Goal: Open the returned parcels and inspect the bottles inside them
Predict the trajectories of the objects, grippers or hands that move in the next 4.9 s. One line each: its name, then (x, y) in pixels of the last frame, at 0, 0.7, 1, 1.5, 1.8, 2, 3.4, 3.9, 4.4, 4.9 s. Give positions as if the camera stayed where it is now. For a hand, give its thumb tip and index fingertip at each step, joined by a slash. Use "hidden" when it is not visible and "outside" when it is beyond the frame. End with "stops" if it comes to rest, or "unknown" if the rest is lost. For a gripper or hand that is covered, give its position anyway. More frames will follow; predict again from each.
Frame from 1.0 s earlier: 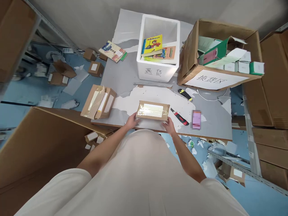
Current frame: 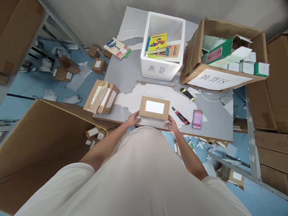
small taped cardboard parcel: (154, 109) (156, 108) (156, 109) (157, 108) (156, 109) (156, 108) (157, 101) stops
red and black utility knife: (181, 116) (181, 116) (181, 116) (181, 116) (181, 116) (181, 116) (181, 116) (179, 112) (161, 98) (161, 99)
left hand: (143, 120)/(142, 111) (141, 107)/(143, 106) (142, 117)/(141, 108) (143, 107)/(143, 107) (143, 106)/(144, 107) (141, 108)/(142, 107) (147, 104)/(143, 99) (146, 103)/(143, 99) (149, 110)/(152, 107) (149, 109)/(152, 107)
right hand: (165, 123)/(167, 114) (168, 115)/(169, 109) (167, 120)/(168, 112) (168, 113)/(167, 114) unknown

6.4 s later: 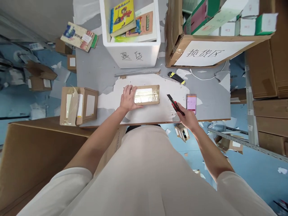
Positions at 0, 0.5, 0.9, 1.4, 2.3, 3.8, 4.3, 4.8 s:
small taped cardboard parcel: (142, 95) (142, 96) (142, 96) (142, 96) (144, 96) (141, 102) (139, 101) (137, 103)
red and black utility knife: (176, 106) (167, 101) (167, 106) (167, 112) (169, 104) (159, 112) (161, 107) (164, 107)
left hand: (144, 108)/(137, 88) (145, 108)/(137, 89) (144, 108)/(136, 89) (144, 108)/(137, 89) (144, 107)/(136, 89) (133, 97)/(131, 86) (126, 101)/(122, 99) (133, 113)/(128, 95)
right hand: (177, 113)/(175, 104) (169, 107)/(166, 98) (172, 113)/(166, 103) (171, 118)/(168, 108) (186, 109)/(191, 107) (157, 113)/(157, 114) (160, 108)/(160, 108) (162, 111)/(166, 101)

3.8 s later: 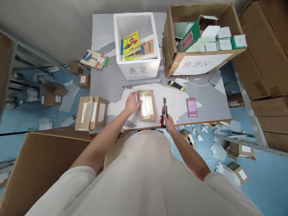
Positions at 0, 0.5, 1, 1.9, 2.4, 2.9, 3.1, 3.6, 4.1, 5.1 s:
red and black utility knife: (164, 113) (165, 109) (168, 109) (168, 112) (168, 117) (167, 110) (164, 108) (166, 108) (168, 112) (152, 103)
left hand: (140, 101)/(138, 93) (134, 106)/(130, 104) (140, 116)/(136, 100) (145, 116)/(140, 100) (145, 115)/(140, 100) (139, 118)/(128, 106) (134, 115)/(133, 113) (134, 113)/(134, 111) (135, 116)/(136, 117) (143, 115)/(146, 113)
right hand: (162, 114)/(162, 116) (164, 109)/(164, 110) (167, 112)/(169, 103) (168, 116)/(165, 108) (167, 121)/(164, 112) (165, 112)/(165, 111) (163, 109)/(163, 109) (164, 110)/(164, 110) (166, 114)/(166, 113) (151, 108)/(140, 105)

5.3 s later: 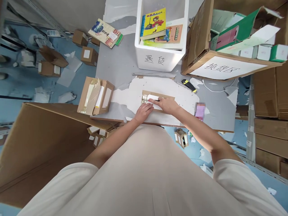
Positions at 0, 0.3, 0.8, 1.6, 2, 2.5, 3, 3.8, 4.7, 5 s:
red and black utility knife: (162, 100) (169, 104) (189, 112) (184, 112) (182, 112) (183, 116) (179, 116) (167, 105) (166, 116) (179, 103)
left hand: (151, 110)/(154, 109) (151, 109)/(154, 109) (153, 111)/(155, 107) (160, 113)/(159, 93) (159, 113)/(159, 93) (159, 112)/(159, 92) (159, 112)/(159, 93) (153, 102)/(148, 92) (152, 89)/(151, 83) (145, 102)/(141, 100)
right hand: (160, 105)/(150, 100) (175, 108)/(164, 103) (190, 117)/(186, 108) (183, 116)/(183, 108) (182, 116)/(181, 108) (183, 119)/(180, 110) (181, 123)/(178, 113) (165, 104)/(166, 103) (168, 112)/(164, 113) (178, 101)/(176, 103)

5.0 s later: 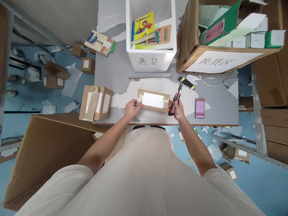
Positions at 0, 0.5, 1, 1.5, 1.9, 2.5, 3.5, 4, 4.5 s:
red and black utility knife: (175, 101) (176, 111) (177, 109) (177, 113) (183, 116) (178, 105) (177, 113) stops
left hand: (142, 103)/(138, 102) (153, 110)/(152, 92) (156, 110)/(152, 90) (156, 110)/(152, 91) (156, 110)/(152, 91) (153, 114)/(153, 105) (152, 115)/(152, 106) (141, 107)/(141, 93) (145, 102)/(145, 100)
right hand: (175, 100)/(173, 101) (175, 111)/(177, 103) (176, 112)/(176, 102) (177, 115)/(174, 107) (183, 119)/(185, 111) (175, 109)/(180, 103) (162, 84)/(161, 82) (160, 107)/(156, 105) (163, 103)/(159, 102)

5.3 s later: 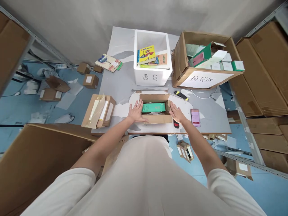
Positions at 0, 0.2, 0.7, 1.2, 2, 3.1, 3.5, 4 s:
small taped cardboard parcel: (154, 110) (154, 109) (154, 108) (153, 103) (152, 95) stops
green and white bottle carton: (154, 108) (154, 108) (152, 107) (153, 105) (166, 106) (153, 119) stops
right hand: (169, 111)/(170, 104) (169, 110)/(168, 103) (161, 107)/(158, 105) (156, 108)/(157, 101) (170, 115)/(170, 102) (156, 124)/(152, 116) (159, 115)/(156, 106) (158, 123)/(155, 115)

